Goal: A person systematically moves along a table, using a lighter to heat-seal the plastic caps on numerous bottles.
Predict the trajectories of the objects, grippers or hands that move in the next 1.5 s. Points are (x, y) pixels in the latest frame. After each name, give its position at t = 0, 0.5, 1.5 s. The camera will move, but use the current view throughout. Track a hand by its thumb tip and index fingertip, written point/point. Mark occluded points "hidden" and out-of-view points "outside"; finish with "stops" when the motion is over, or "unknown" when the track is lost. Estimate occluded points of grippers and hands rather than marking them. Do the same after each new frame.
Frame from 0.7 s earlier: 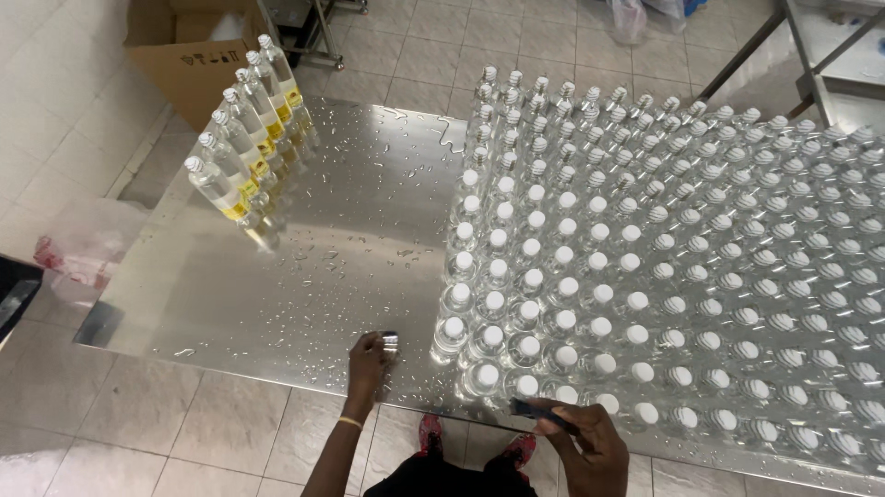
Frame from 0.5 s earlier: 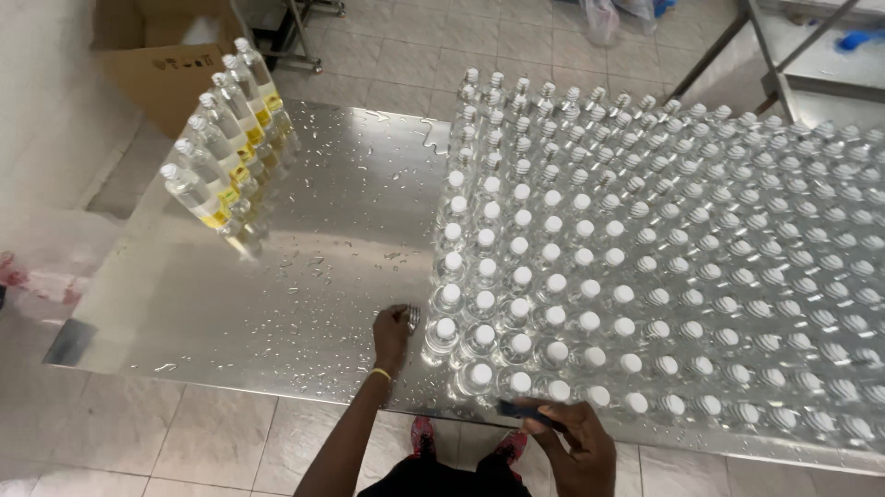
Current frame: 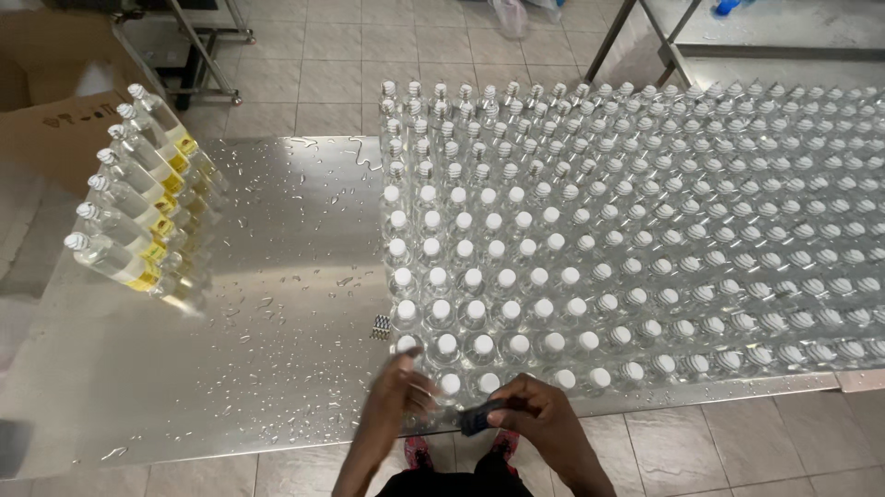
black stack of cap seals: (484, 416) (475, 437) (525, 388)
left hand: (410, 367)/(422, 348) (483, 387)/(507, 389) (519, 354)/(542, 361)
right hand: (490, 417)/(495, 406) (479, 418)/(477, 393) (550, 363)/(544, 353)

